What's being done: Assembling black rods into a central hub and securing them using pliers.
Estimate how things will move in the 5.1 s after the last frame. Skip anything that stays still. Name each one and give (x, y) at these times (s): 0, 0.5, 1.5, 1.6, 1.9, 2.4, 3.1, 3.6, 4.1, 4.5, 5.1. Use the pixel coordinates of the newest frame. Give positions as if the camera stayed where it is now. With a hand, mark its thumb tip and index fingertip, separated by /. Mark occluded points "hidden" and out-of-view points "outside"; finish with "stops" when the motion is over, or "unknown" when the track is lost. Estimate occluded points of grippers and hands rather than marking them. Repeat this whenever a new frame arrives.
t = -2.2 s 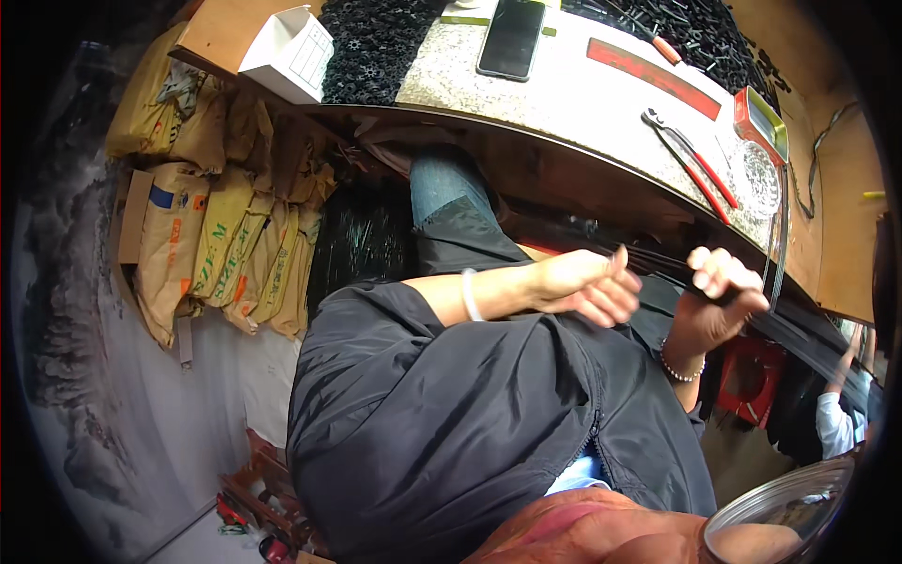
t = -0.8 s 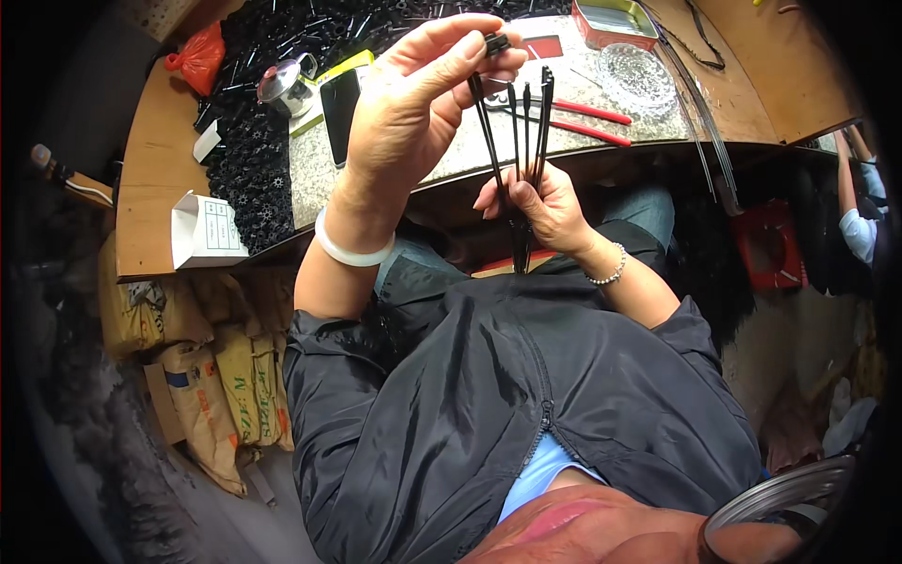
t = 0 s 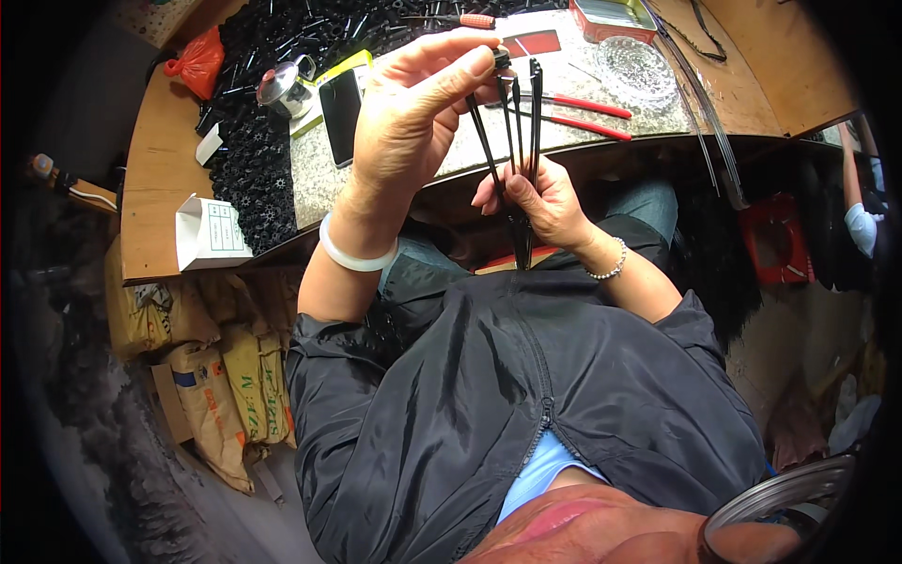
bundle of black rods: (519, 172) (519, 169) (530, 173) (529, 173) (536, 173) (529, 183) (499, 128) (455, 160) (394, 160) (416, 158) (427, 142)
black plastic hub: (500, 59) (509, 68) (531, 101) (530, 100) (525, 71) (507, 84) (468, 70) (447, 141) (385, 146) (408, 139) (420, 124)
red-handled pliers: (560, 111) (560, 111) (560, 111) (560, 111) (560, 111) (560, 111) (560, 111) (560, 111) (548, 107) (561, 93) (550, 133)
left hand: (461, 61)/(485, 36) (492, 88)/(502, 48) (512, 127)/(515, 58) (512, 126)/(510, 50) (523, 103)/(511, 22) (519, 108)/(520, 56) (531, 82)/outside (493, 115)/(520, 112) (428, 110)/(452, 101) (437, 111)/(455, 100) (445, 103)/(464, 93)
right hand: (511, 180)/(496, 184) (510, 177)/(496, 184) (552, 142)/(497, 138) (549, 141)/(498, 140) (522, 127)/(522, 133) (528, 144)/(527, 134) (502, 151)/(491, 160) (491, 195)/(483, 139) (543, 137)/(555, 124) (580, 139)/(579, 117) (589, 164)/(593, 145)

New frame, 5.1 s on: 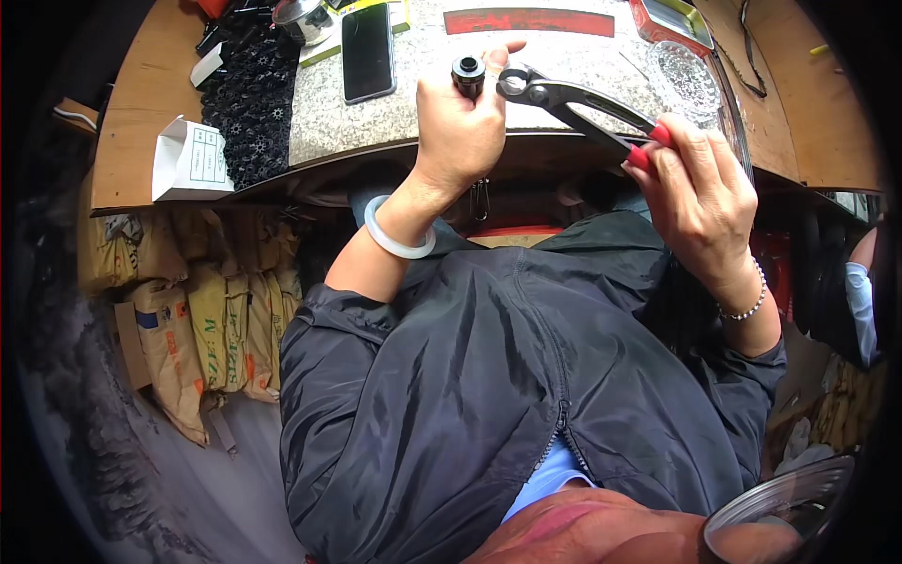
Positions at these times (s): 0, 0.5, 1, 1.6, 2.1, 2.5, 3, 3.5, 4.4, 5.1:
bundle of black rods: (471, 90) (481, 119) (489, 127) (505, 130) (498, 126) (501, 127) (542, 146) (533, 152) (527, 142) (481, 96)
black plastic hub: (468, 69) (479, 95) (488, 106) (505, 108) (492, 106) (498, 110) (543, 126) (532, 131) (524, 120) (468, 71)
red-handled pliers: (592, 116) (585, 155) (586, 202) (585, 160) (662, 55) (662, 52) (698, 91) (618, 174) (572, 242) (619, 120)
left hand: (505, 53)/(524, 49) (532, 80)/(548, 69) (541, 90)/(557, 81) (554, 95)/(565, 77) (536, 89)/(552, 72) (541, 91)/(557, 74) (593, 110)/(605, 103) (591, 117)/(604, 127) (578, 107)/(592, 90) (525, 48)/(556, 42)
right hand: (643, 160)/(656, 143) (622, 233)/(617, 181) (613, 288)/(588, 225) (603, 207)/(604, 207) (673, 76)/(689, 76) (691, 74)/(689, 61) (655, 86)/(632, 96) (610, 119)/(607, 98) (551, 145)/(570, 124) (641, 175)/(608, 127)

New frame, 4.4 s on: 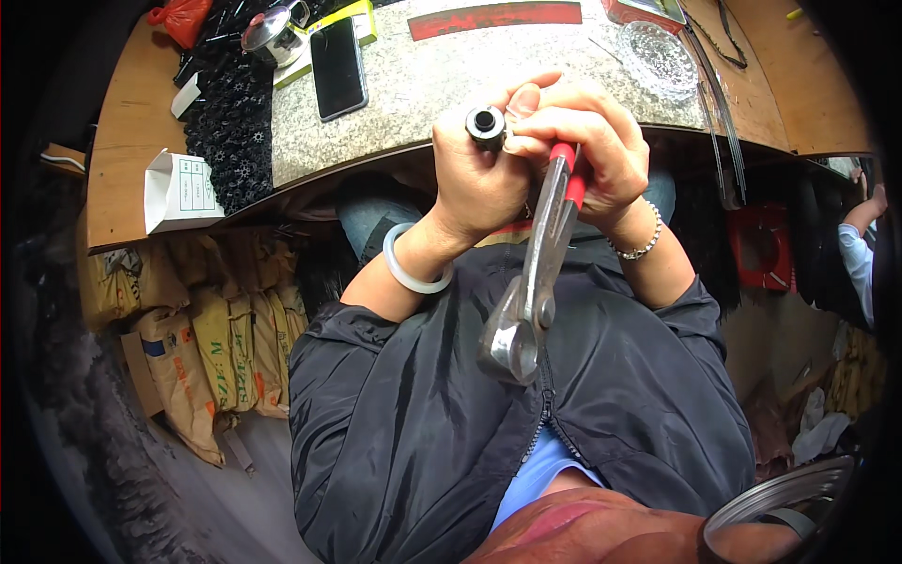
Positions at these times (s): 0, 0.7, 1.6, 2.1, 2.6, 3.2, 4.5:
bundle of black rods: (490, 144) (440, 104) (449, 87) (424, 60) (529, 74) (333, 310) hidden
black plastic hub: (485, 123) (424, 80) (434, 54) outside outside hidden hidden
red-handled pliers: (547, 240) (562, 108) (563, 132) (582, 74) (577, 62) (566, 68) (581, 83)
left hand: (537, 102)/(553, 82) (477, 49)/(509, 39) (481, 58)/(492, 14) (473, 26)/outside (533, 163)/(505, 139) (363, 352)/(339, 344) (414, 222)/(411, 193)
right hand: (512, 145)/(528, 122) (612, 163)/(573, 118) (608, 161)/(597, 175) (637, 116)/(627, 94) (600, 69)/(606, 42) (605, 68)/(611, 49) (679, 81)/(690, 93)

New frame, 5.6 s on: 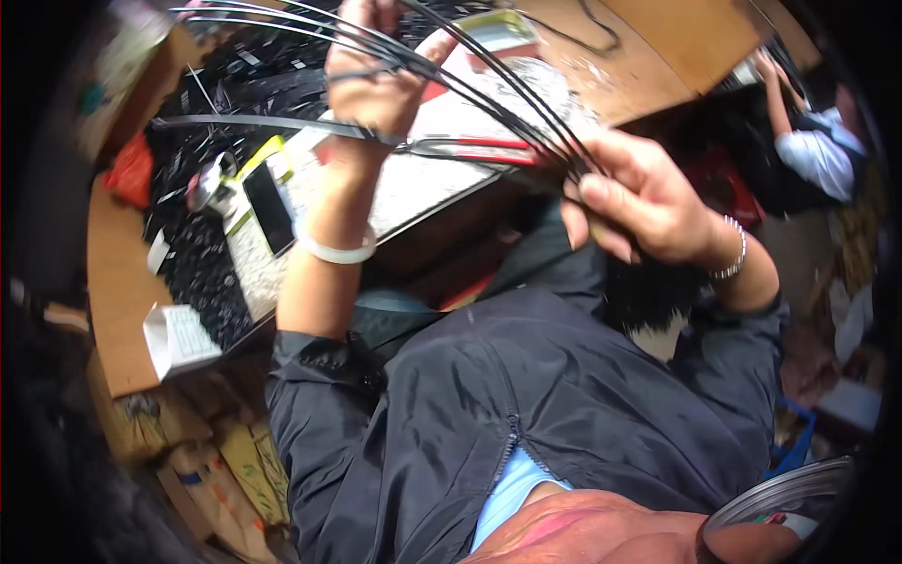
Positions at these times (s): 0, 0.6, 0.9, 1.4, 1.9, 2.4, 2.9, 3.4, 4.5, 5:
bundle of black rods: (479, 96) (405, 90) (351, 110) (399, 6) (331, 65) (340, 100) (308, 149) (326, 142) (380, 165) (427, 217)
left hand: (441, 20)/outside (407, 162)/(420, 146) (395, 129)/(422, 112) (271, 211)/(311, 203) (312, 120)/(343, 110) (379, 145)/(372, 136) (331, 128)/(326, 99) (341, 127)/(349, 88) (416, 177)/(422, 146) (437, 224)/(472, 199)
right hand: (585, 181)/(536, 157) (507, 174)/(480, 160) (481, 192)/(450, 179) (515, 85)/(494, 91) (452, 138)/(434, 131) (452, 164)/(429, 165) (466, 235)/(428, 212) (483, 217)/(445, 217) (459, 218)/(453, 219) (499, 152)/(506, 133)

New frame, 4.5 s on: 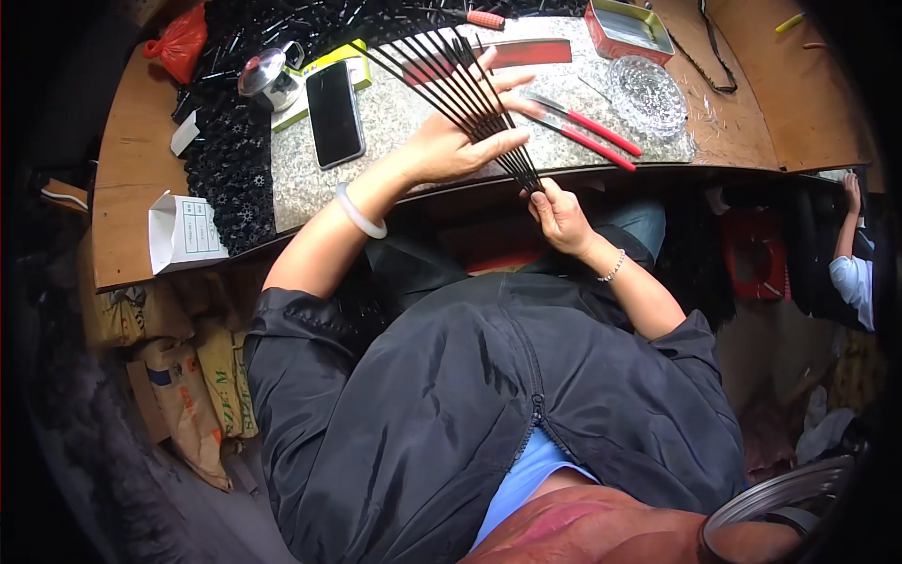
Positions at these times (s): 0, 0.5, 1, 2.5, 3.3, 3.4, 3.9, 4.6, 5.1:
red-handled pliers: (575, 127) (565, 117) (597, 123) stops
bundle of black rods: (476, 113) (504, 183) (509, 187) (512, 198) (512, 199) (511, 199) (513, 195) stops
left hand: (519, 142)/(536, 112) (511, 194)/(559, 184) (513, 188)/(566, 184) (515, 184)/(566, 180) (519, 192)/(563, 185) (518, 191)/(563, 184) unknown
right hand: (534, 195)/(527, 193) (598, 147)/(612, 132) (635, 31)/(639, 26) (502, 32)/(509, 35) (490, 29)/(497, 36) (490, 30)/(503, 37) (488, 29)/(493, 35) (483, 29)/(480, 25) (476, 30)/(483, 29)

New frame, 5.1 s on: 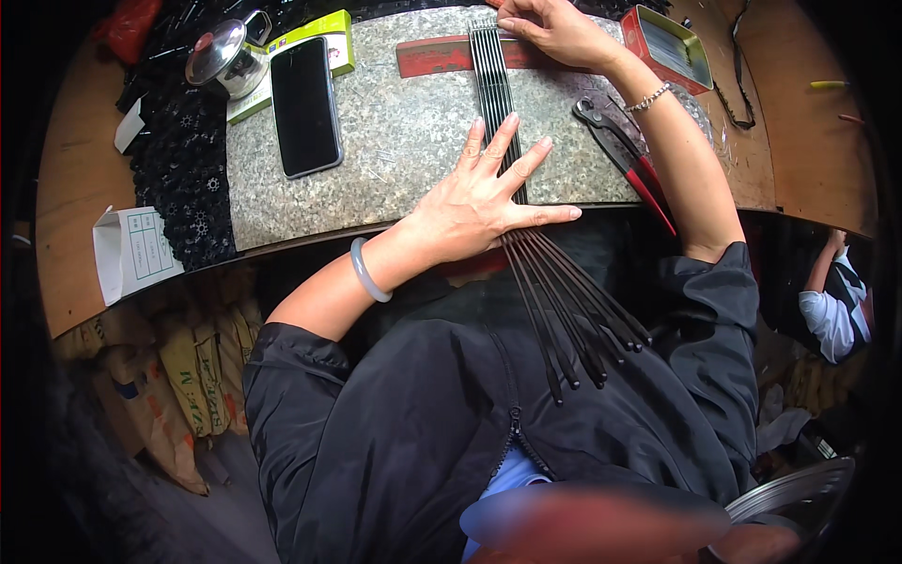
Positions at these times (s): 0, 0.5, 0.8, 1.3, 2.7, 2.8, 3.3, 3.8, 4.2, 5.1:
bundle of black rods: (517, 219) (518, 216) (516, 216) (514, 214) (517, 213) (513, 214) (520, 185) (546, 224) stops
left hand: (518, 210)/(576, 211) (517, 206)/(578, 207) (516, 203)/(578, 206) (519, 206)/(578, 204) (518, 208)/(578, 203) (517, 214)/(576, 203) (571, 303)/(608, 222) (602, 292)/(628, 262) (604, 294)/(615, 267) (599, 312)/(613, 271)
right hand: (499, 16)/(504, 14) (508, 20)/(506, 9) outside (524, 15)/(546, 27) (489, 13)/(487, 3) outside (652, 44)/(655, 38) (693, 248)/(705, 235) (669, 304)/(684, 307) (653, 320)/(663, 323)

